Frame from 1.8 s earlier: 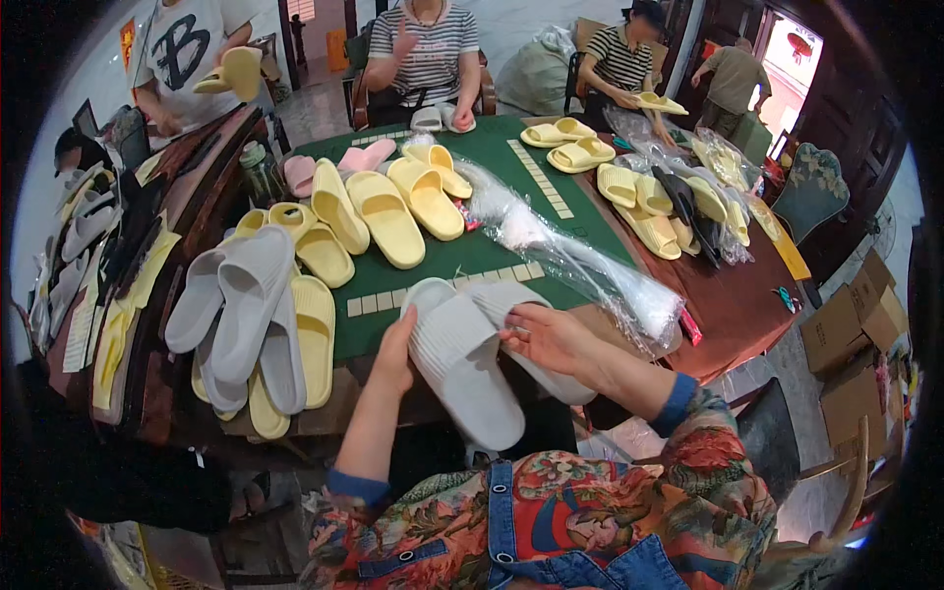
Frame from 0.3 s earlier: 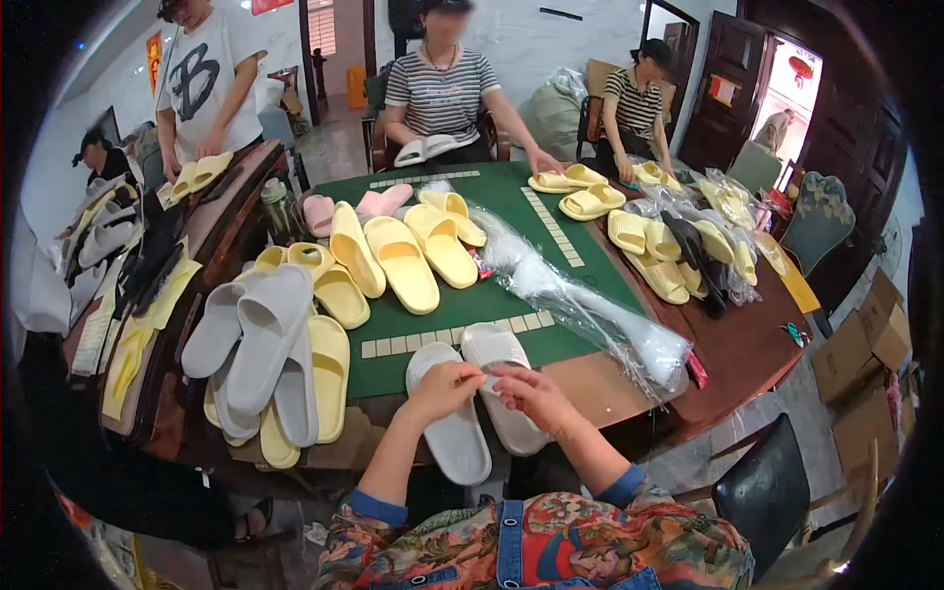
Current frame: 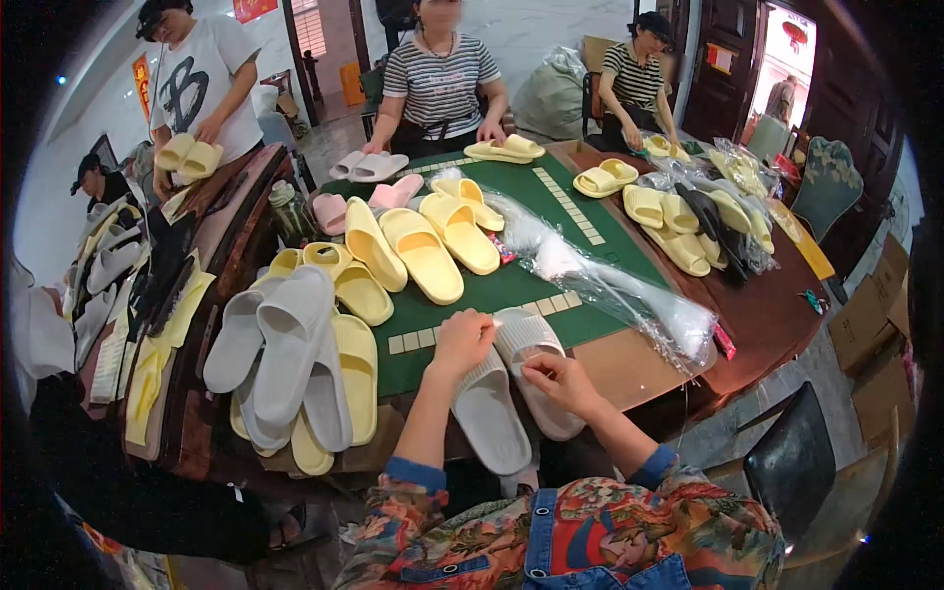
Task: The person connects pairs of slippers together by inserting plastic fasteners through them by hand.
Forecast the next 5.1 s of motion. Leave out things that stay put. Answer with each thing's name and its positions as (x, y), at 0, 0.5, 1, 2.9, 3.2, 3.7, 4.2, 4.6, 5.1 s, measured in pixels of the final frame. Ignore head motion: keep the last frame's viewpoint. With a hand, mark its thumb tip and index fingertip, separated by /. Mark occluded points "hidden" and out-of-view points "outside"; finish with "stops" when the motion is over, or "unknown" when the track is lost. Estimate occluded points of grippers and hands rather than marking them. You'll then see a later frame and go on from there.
left hand: (491, 331)/(486, 328) (494, 332)/(493, 329) (475, 311)/(473, 307) (466, 320)/(472, 323) (480, 298)/(476, 291) (500, 314)/(500, 316) stops
right hand: (527, 376)/(526, 373) (529, 383)/(532, 382) (528, 384)/(527, 375) (501, 310)/(506, 307) (503, 300)/(507, 304) (499, 308)/(503, 312) (507, 304)/(510, 309) stops

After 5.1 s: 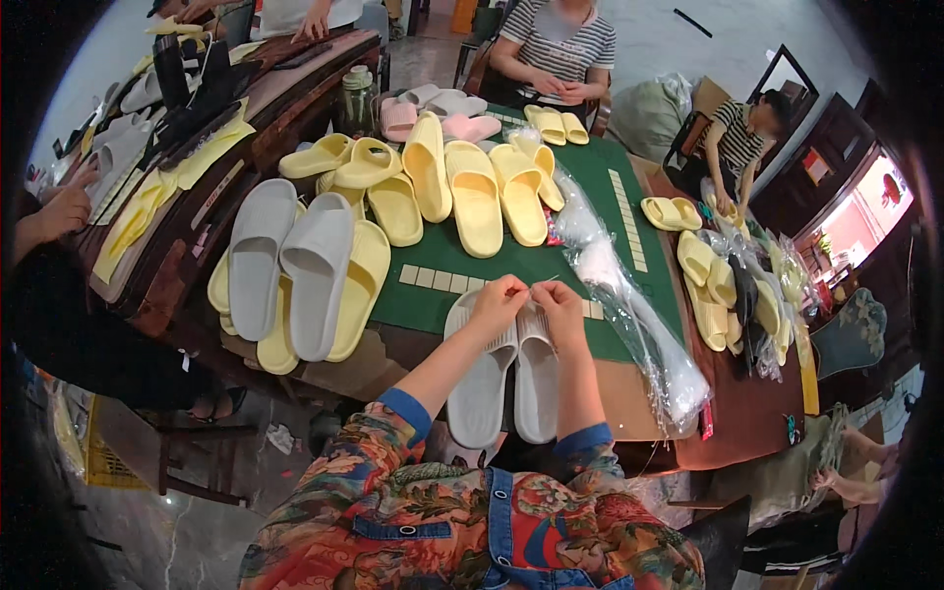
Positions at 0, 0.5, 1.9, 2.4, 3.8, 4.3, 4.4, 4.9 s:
pair of gray slippers: (506, 372) (506, 372) (506, 372) (506, 372) (286, 221) stops
left hand: (527, 293)/(524, 293) (527, 293)/(524, 292) (519, 293)/(517, 294) (490, 381)/(490, 365) (286, 204)/(271, 193) (276, 225)/(258, 212) (266, 220)/(251, 203) (502, 319)/(504, 293)
right hand: (544, 283)/(540, 285) (537, 288)/(536, 288) (540, 280)/(539, 284) (577, 280)/(577, 276) (559, 322)/(546, 326) (548, 323)/(541, 326) stops

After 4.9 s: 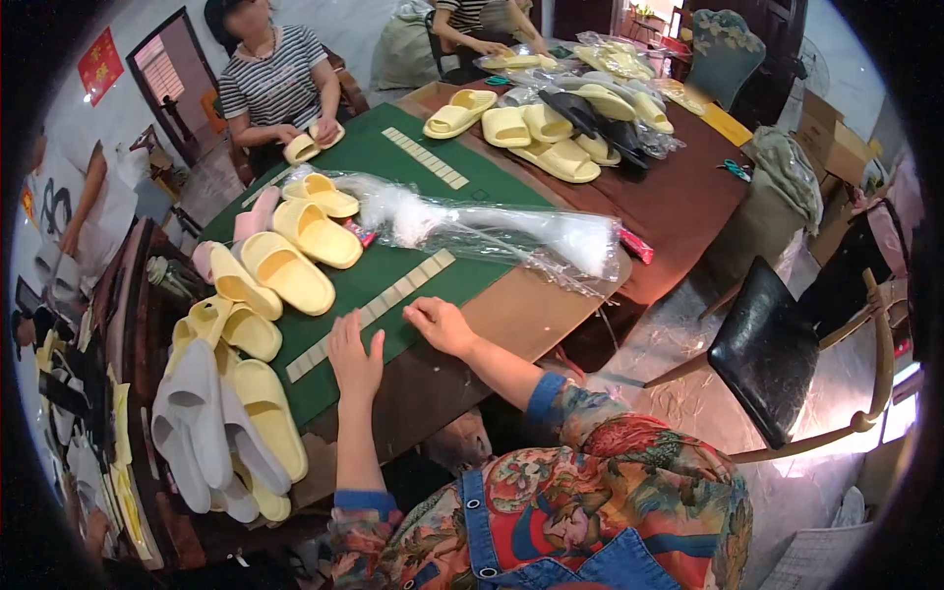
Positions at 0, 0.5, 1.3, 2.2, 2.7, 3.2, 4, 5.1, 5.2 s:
pair of yellow slippers: (525, 124) (525, 124) (522, 124) (459, 145) (418, 337) (411, 385) stops
left hand: (378, 340)/(361, 321) (381, 335)/(365, 321) (382, 342)/(367, 329) (371, 333)/(358, 324) (365, 362)/(344, 343) (393, 434)/(369, 419) (383, 339)/(374, 330) (374, 318)/(377, 317) (371, 319)/(376, 318)
right hand: (410, 311)/(411, 316) (408, 308)/(408, 308) (536, 121)/(522, 135) (511, 126)/(488, 130) (400, 280)/(406, 292) (383, 347)/(380, 322) (388, 317)/(389, 307) (376, 312)/(382, 313) (373, 304)/(377, 303)

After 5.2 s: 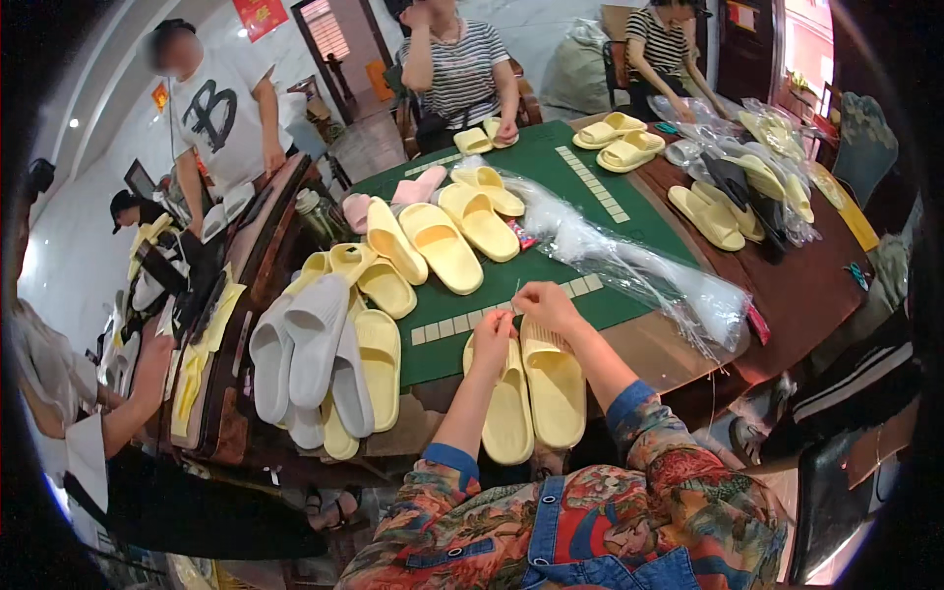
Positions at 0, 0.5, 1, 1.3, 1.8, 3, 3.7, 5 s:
pair of yellow slippers: (529, 391) (529, 391) (529, 391) (529, 391) (529, 391) (529, 391) (529, 391) (505, 391)
left hand: (509, 315)/(513, 316) (508, 317)/(511, 319) (508, 316)/(508, 319) (507, 317)/(509, 319) (468, 318)/(463, 312) (511, 330)/(495, 315) (506, 385)/(491, 361) (510, 386)/(505, 371)
right hand: (517, 302)/(520, 302) (514, 302)/(518, 303) (520, 295)/(523, 298) (525, 290)/(525, 296) (523, 289)/(524, 295) (505, 315)/(505, 317) (514, 341)/(509, 322) (550, 326)/(554, 323)

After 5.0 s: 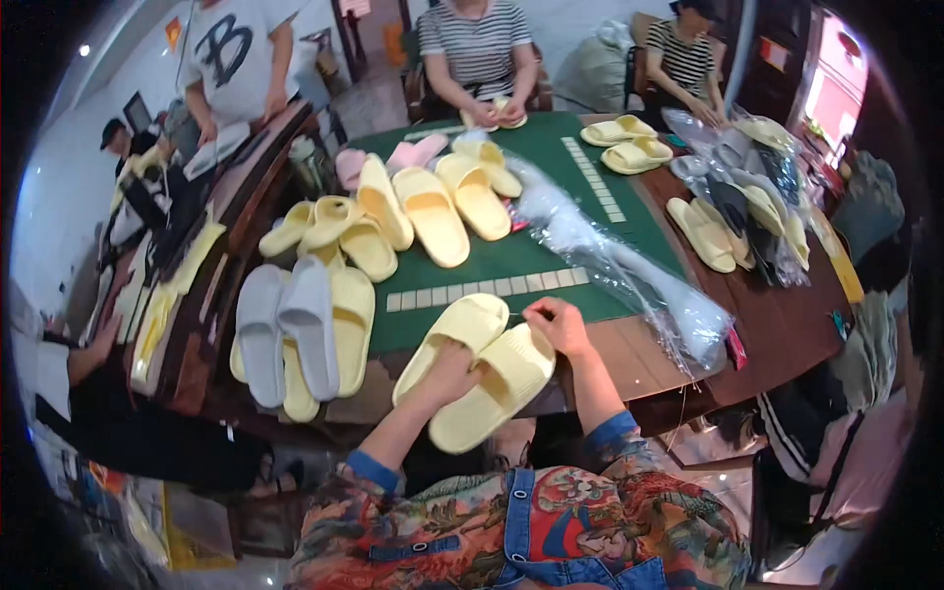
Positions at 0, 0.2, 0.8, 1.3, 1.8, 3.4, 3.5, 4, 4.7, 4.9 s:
pair of yellow slippers: (475, 372) (446, 367) (258, 302) stops
pair of black slippers: (740, 215) (740, 215) (740, 215) (740, 215) (740, 215) (741, 218) (740, 218) (732, 221) (699, 217) (612, 279)
left hand: (481, 367)/(477, 351) (443, 368)/(444, 343) (254, 291)/(237, 280) (258, 280)/(235, 281) (253, 286)/(237, 277) (516, 352)/(515, 326) (516, 352)/(515, 326) (515, 355)/(514, 328) (520, 343)/(515, 323) (464, 296)/(477, 292)
right hand: (530, 312)/(534, 310) (526, 315)/(530, 312) (528, 312)/(531, 311) (527, 312)/(531, 312) (527, 313)/(531, 312) (733, 222)/(733, 227) (733, 223)/(734, 228) (744, 247)/(754, 261) (748, 268)/(747, 261) (694, 281)/(688, 263)

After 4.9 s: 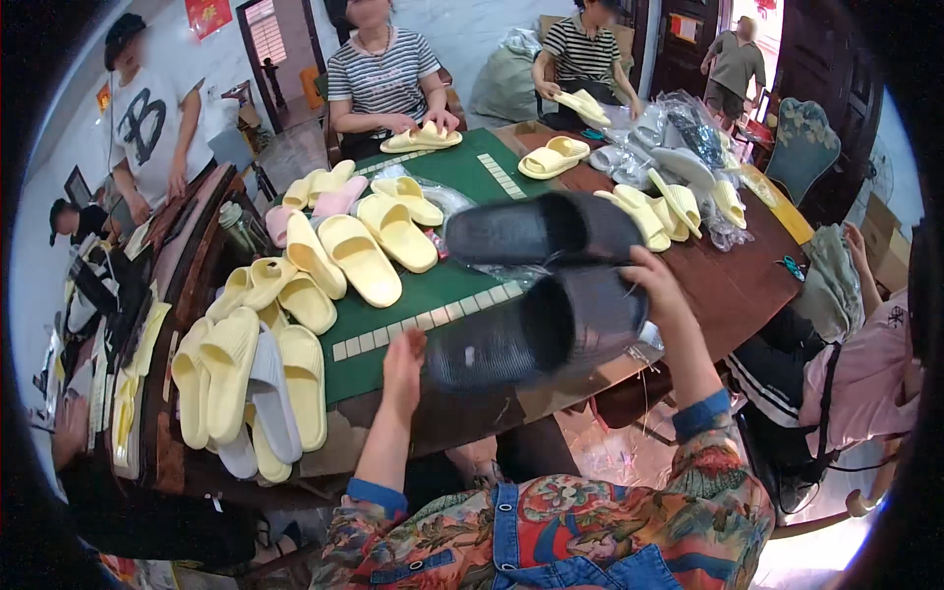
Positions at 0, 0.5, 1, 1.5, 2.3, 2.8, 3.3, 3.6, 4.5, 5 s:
pair of black slippers: (538, 288) (454, 400) (456, 417) stops
left hand: (403, 333)/(416, 326) (404, 443)/(395, 424) (400, 393)/(396, 384) (430, 339)/(421, 341) (438, 312)/(441, 315) (422, 314)/(426, 319) (433, 316)/(434, 319) (429, 315)/(433, 317) (450, 378)/(441, 369) (445, 362)/(437, 344)
right hand: (624, 270)/(615, 254) (461, 305)/(455, 289) (456, 339)/(464, 333) (443, 344)/(443, 339) (446, 312)/(450, 315) (445, 321)/(448, 318) (447, 320)/(451, 320) (441, 322)/(442, 321) (445, 319)/(447, 320) (439, 330)/(442, 333)

